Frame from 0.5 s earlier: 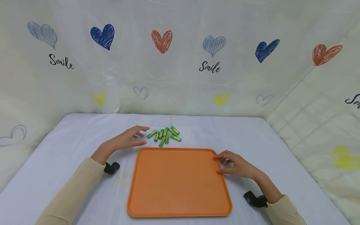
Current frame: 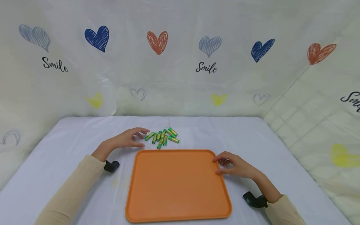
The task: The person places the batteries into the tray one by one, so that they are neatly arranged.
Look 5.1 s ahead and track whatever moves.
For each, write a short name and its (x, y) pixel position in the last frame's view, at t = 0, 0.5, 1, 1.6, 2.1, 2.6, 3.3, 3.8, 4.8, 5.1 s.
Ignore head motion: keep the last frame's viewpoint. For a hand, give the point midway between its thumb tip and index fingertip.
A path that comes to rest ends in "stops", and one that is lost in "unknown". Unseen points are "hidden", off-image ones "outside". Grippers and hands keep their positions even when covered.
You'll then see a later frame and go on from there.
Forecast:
green and yellow battery: (150, 136) (150, 136) (150, 136) (148, 137) (148, 136) (148, 135) (149, 136) (157, 136) (175, 141) (183, 142)
left hand: (151, 140) (153, 138) (154, 138) (152, 139) (153, 139) (153, 138) (155, 138) (163, 139) (181, 144) (188, 146)

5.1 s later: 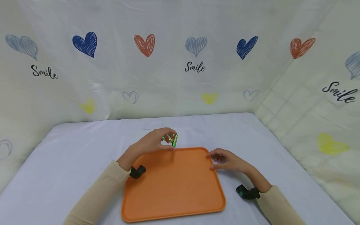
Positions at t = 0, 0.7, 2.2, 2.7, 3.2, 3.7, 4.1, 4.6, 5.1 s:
green and yellow battery: (175, 141) (188, 144) (199, 157) (202, 158) (204, 160) (205, 160) (206, 161) stops
left hand: (180, 144) (193, 146) (206, 159) (209, 161) (212, 162) stops

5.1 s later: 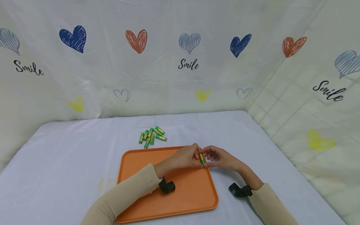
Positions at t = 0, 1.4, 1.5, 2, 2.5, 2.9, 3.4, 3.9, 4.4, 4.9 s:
left hand: (207, 160) (193, 159) (191, 159) (179, 155) (171, 147) (161, 143) (151, 139) (149, 139) stops

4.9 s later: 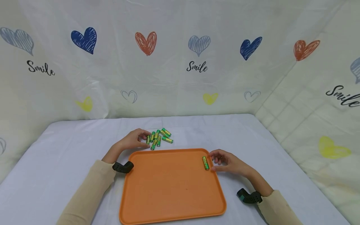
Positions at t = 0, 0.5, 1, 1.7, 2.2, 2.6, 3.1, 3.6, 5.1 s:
green and yellow battery: (148, 139) (148, 139) (148, 138) (150, 138) (152, 141) (155, 141) (160, 143) (166, 145) (186, 153)
left hand: (154, 141) (155, 140) (155, 138) (156, 139) (158, 141) (162, 142) (167, 143) (172, 146) (193, 155)

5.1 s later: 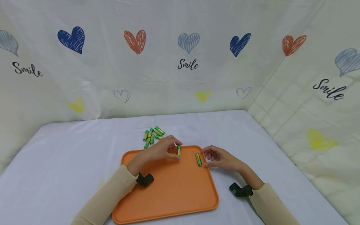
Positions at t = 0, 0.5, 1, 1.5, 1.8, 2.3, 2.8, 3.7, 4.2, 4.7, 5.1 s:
green and yellow battery: (179, 151) (187, 156) (193, 159) (198, 159) stops
left hand: (186, 152) (193, 157) (200, 160) (204, 160) (205, 160) (204, 160) (199, 158) (185, 153) (175, 145) (165, 141) (156, 137)

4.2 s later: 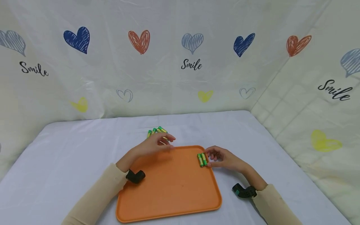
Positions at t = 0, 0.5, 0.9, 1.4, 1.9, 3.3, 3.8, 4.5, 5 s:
green and yellow battery: (149, 134) (149, 134) (149, 134) (149, 134) (149, 134) (149, 137) (149, 136) (153, 139) (159, 142)
left hand: (178, 145) (168, 141) (159, 137) (155, 134) (154, 136) (153, 138) (154, 137) (158, 139) (164, 143)

